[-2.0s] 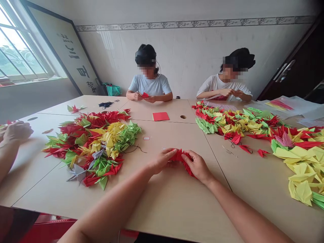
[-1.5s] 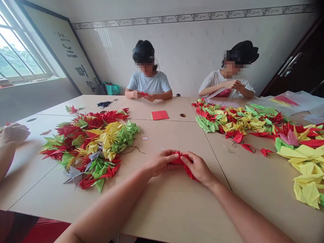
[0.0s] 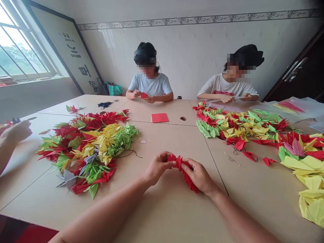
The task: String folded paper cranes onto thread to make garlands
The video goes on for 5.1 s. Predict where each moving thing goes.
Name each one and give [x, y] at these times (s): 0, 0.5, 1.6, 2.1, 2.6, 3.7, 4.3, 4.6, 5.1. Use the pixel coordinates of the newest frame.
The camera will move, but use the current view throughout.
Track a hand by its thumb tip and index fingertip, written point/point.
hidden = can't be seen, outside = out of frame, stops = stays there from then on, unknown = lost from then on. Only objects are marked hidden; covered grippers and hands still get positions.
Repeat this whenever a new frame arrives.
string of red paper cranes: [186, 171] [187, 173] [188, 172] [222, 130] [216, 128] stops
left hand: [178, 162]/[175, 160] [178, 161]/[176, 161] [180, 163]/[179, 160] [171, 148]/[173, 149] [174, 151]/[174, 154] [175, 151]/[175, 155] [156, 155]/[158, 150] [131, 157]/[136, 156] [129, 134]/[131, 136]
right hand: [181, 163]/[179, 167] [182, 163]/[178, 166] [177, 163]/[179, 163] [214, 119]/[218, 117] [209, 117]/[213, 115] [196, 136]/[199, 123] [183, 161]/[183, 151] [187, 160]/[184, 152] [189, 159]/[185, 152]

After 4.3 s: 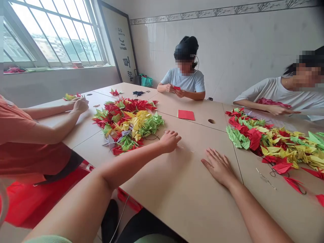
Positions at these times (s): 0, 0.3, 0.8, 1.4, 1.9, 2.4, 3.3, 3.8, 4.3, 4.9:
string of green paper cranes: [150, 126] [150, 126] [151, 128] [155, 106] [188, 112] [198, 147] [181, 167] [182, 171] stops
left hand: [177, 145]/[180, 141] [156, 140]/[159, 140] [160, 120]/[161, 121] [165, 60]/[165, 63] [217, 19]/[218, 23] [240, 189]/[242, 192] [191, 162]/[198, 152] [197, 152]/[196, 152] stops
right hand: [202, 159]/[204, 151] [207, 159]/[205, 153] [209, 159]/[206, 153] [210, 159]/[207, 152] [216, 154]/[214, 148] [226, 151]/[220, 147] [212, 157]/[211, 151] [202, 159]/[199, 150] stops

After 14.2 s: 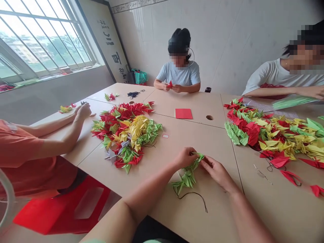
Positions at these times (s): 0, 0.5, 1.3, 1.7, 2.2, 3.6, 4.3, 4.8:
left hand: [200, 155]/[198, 157] [199, 157]/[199, 155] [198, 156]/[197, 158] [200, 155]/[197, 159] [202, 161]/[196, 161] [202, 161]/[197, 160] [201, 160]/[196, 160] [201, 158]/[196, 159]
right hand: [200, 160]/[196, 156] [200, 161]/[196, 156] [199, 161]/[198, 155] [207, 159]/[199, 162] [202, 161]/[198, 159] [202, 160]/[201, 164] stops

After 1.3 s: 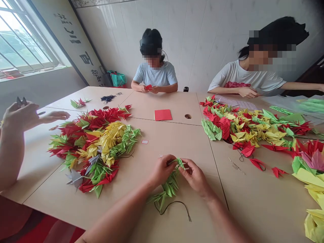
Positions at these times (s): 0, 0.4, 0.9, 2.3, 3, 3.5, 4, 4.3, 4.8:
left hand: [177, 162]/[178, 164] [179, 162]/[177, 165] [182, 168]/[176, 167] [182, 167]/[177, 166] [181, 166]/[176, 167] [180, 164]/[176, 165] [181, 163]/[176, 163] [181, 163]/[178, 163] [181, 166]/[179, 162]
right hand: [179, 168]/[178, 160] [185, 165]/[179, 168] [181, 167]/[178, 165] [182, 166]/[182, 170] [180, 166]/[182, 171] [181, 166]/[182, 170] [179, 165]/[179, 168] [181, 165]/[183, 169] [181, 164]/[182, 169]

